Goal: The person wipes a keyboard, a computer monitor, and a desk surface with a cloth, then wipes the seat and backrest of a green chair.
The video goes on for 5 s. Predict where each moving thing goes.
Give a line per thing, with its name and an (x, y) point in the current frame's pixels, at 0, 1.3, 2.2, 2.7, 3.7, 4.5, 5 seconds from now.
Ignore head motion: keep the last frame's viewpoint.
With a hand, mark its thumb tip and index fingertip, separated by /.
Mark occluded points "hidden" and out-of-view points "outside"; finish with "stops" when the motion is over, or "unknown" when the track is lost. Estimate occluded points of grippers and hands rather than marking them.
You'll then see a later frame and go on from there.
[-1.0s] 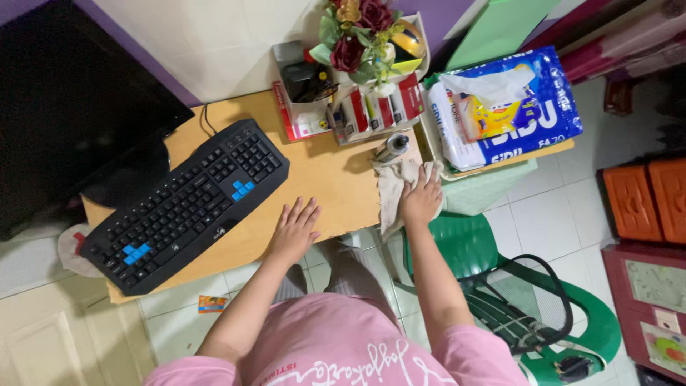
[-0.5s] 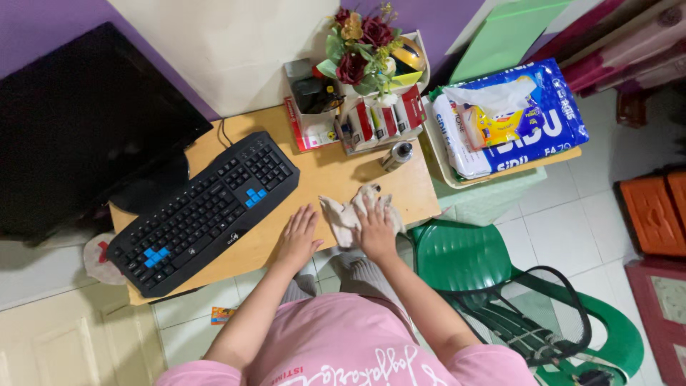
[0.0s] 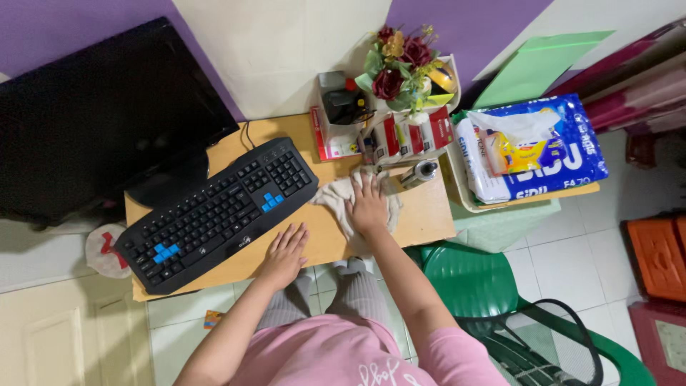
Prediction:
beige cleaning cloth: (357, 206) (344, 199) (317, 217) (408, 235) (284, 280) (290, 286) (321, 277)
left hand: (304, 259)/(305, 231) (253, 262)/(259, 249) (245, 264)/(235, 240) (282, 273)/(286, 254) (255, 282)/(263, 271) (247, 281)/(261, 270) (292, 293)/(293, 278)
right hand: (345, 200)/(354, 175) (338, 200)/(346, 185) (307, 228)/(309, 207) (394, 237)/(408, 236) (317, 265)/(305, 244) (323, 274)/(302, 256) (349, 266)/(327, 253)

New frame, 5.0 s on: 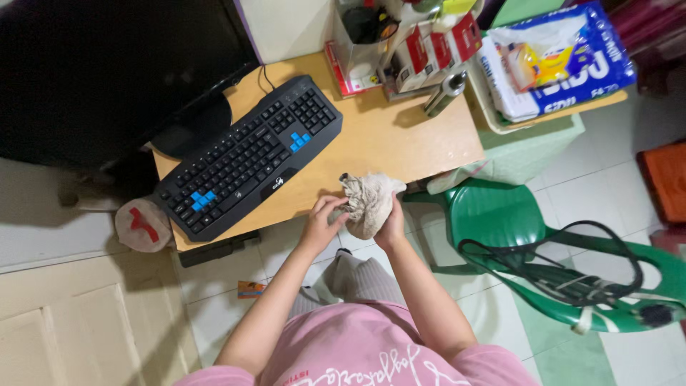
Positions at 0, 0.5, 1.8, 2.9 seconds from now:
beige cleaning cloth: (370, 203) (370, 188) (370, 159) (368, 173)
left hand: (346, 216)/(345, 202) (357, 199)/(353, 184) (353, 165)/(345, 160) (335, 171)/(323, 143)
right hand: (395, 191)/(370, 183) (387, 179)/(369, 172) (399, 170)/(407, 164) (400, 145)/(406, 123)

